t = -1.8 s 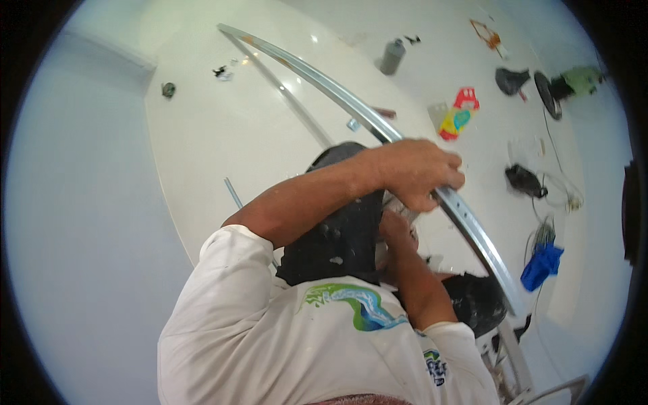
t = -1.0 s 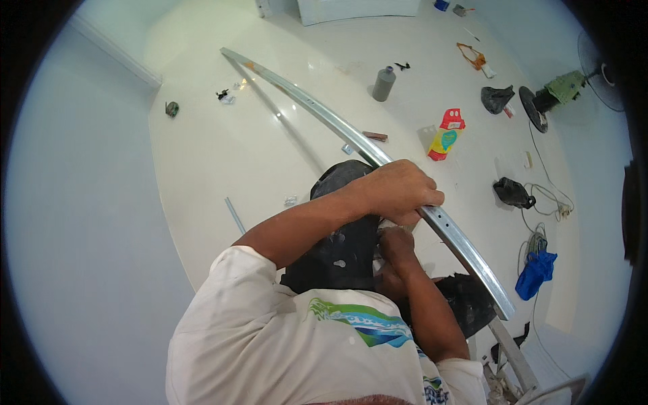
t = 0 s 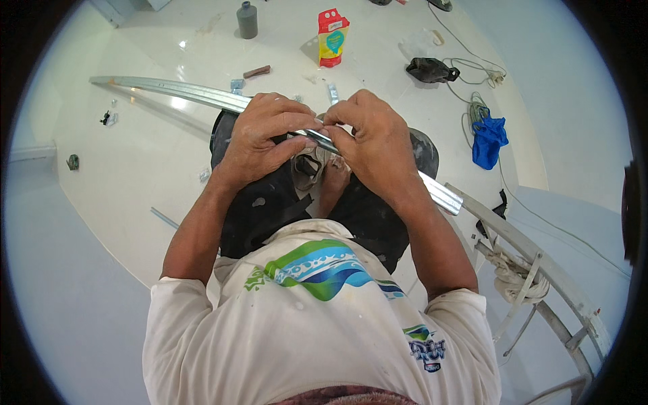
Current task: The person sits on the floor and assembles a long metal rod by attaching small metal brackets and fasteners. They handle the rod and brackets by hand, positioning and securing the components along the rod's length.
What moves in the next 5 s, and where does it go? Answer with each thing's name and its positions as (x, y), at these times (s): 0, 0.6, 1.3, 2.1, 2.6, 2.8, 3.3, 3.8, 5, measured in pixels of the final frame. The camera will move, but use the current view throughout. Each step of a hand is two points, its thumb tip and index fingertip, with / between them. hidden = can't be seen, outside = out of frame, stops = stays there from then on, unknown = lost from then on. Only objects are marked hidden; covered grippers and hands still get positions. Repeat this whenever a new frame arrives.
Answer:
small metal angle bracket with holes: (322, 129) (306, 143) (320, 143) (321, 144) (314, 143) (313, 144) (314, 146) (320, 139) (317, 144)
left hand: (309, 146)/(313, 128) (294, 152)/(297, 137) (303, 155)/(305, 142) (301, 154)/(302, 144) (293, 152)/(297, 142) (291, 152)/(295, 142) (292, 154)/(297, 145) (292, 152)/(291, 135) (295, 147)/(305, 132)
right hand: (329, 130)/(331, 124) (335, 167)/(327, 150) (341, 169)/(337, 149) (342, 171)/(344, 153) (340, 176)/(336, 160) (340, 177)/(336, 161) (335, 175)/(330, 152) (336, 168)/(334, 149) (331, 171)/(331, 153)

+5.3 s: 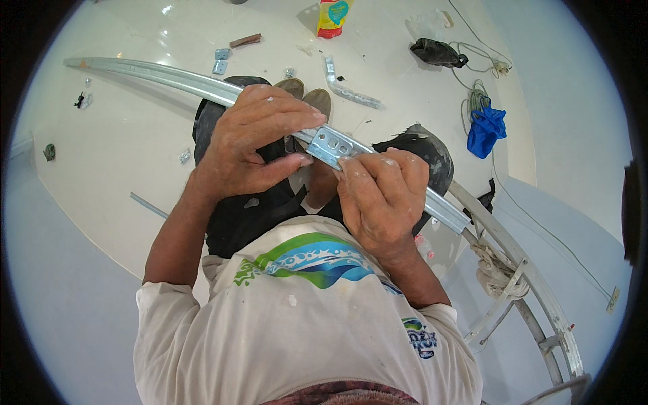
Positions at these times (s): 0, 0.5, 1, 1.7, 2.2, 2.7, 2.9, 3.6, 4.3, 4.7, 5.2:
long silver metal rail: (228, 94) (229, 95) (230, 94) (228, 94) (228, 94) (229, 94) (230, 94) (324, 141) (309, 126) (222, 93) (211, 97)
small metal angle bracket with holes: (331, 147) (328, 149) (322, 146) (320, 147) (318, 148) (313, 147) (313, 147) (479, 177) (516, 200) (462, 185) (370, 173)
left hand: (306, 151)/(320, 126) (306, 149)/(324, 126) (299, 149)/(319, 127) (297, 149)/(318, 127) (295, 149)/(315, 128) (291, 150)/(310, 128) (292, 151)/(309, 129) (294, 143)/(315, 127) (289, 134)/(303, 112) (300, 140)/(312, 117) (299, 154)/(313, 127)
right hand: (341, 176)/(346, 161) (341, 182)/(345, 163) (341, 181)/(343, 162) (339, 182)/(342, 162) (336, 182)/(340, 165) (334, 177)/(336, 165) (335, 177)/(337, 163) (482, 197)/(493, 191) (520, 219)/(524, 189) (475, 202)/(484, 183) (384, 194)/(392, 185)

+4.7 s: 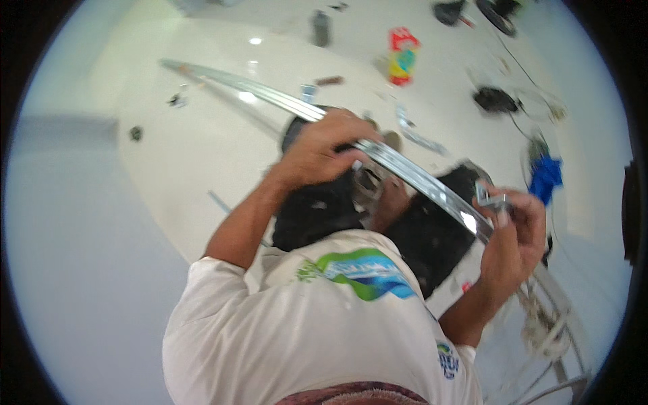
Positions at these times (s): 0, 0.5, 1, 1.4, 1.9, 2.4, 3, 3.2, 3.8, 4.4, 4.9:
small metal angle bracket with holes: (490, 197) (411, 181) (387, 164) (382, 167) (378, 168) stops
left hand: (364, 158)/(373, 140) (362, 168)/(373, 147) (363, 169)/(375, 147) (355, 168)/(383, 145) (371, 154)/(375, 152) (365, 155)/(379, 150) (366, 157)/(382, 152) (365, 157)/(380, 152) (364, 154)/(382, 151) (365, 158)/(382, 152) (364, 160)/(380, 153)
right hand: (502, 212)/(510, 195) (422, 201)/(427, 189) (400, 185)/(400, 177) (391, 192)/(391, 183) (384, 190)/(386, 180) (377, 189)/(380, 179) (390, 191)/(397, 183) (390, 191)/(392, 180) stops

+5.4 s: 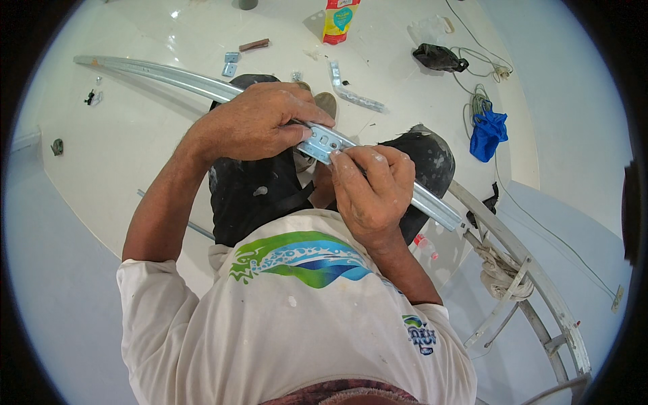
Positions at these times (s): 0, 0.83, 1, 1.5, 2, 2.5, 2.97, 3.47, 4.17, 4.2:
long silver metal rail: (229, 94) (230, 93) (232, 92) (236, 93) (241, 94) (240, 96) (329, 96) (283, 77) (254, 86) (254, 86)
small metal angle bracket with holes: (321, 144) (321, 141) (321, 140) (319, 141) (320, 142) (330, 154) (570, 194) (428, 119) (361, 103) (360, 101)
left hand: (303, 134)/(319, 123) (302, 133)/(329, 120) (302, 133)/(336, 125) (296, 148)/(328, 130) (297, 146)/(321, 137) (296, 146)/(327, 119) (304, 104)/(331, 77) (318, 103)/(320, 93) (299, 94)/(298, 87) (295, 85)/(293, 79)
right hand: (336, 170)/(339, 157) (336, 171)/(338, 156) (337, 169)/(339, 154) (335, 170)/(338, 153) (333, 171)/(338, 155) (349, 190)/(353, 172) (556, 202)/(563, 194) (428, 126)/(427, 125) (363, 108)/(365, 103) (363, 105)/(365, 100)

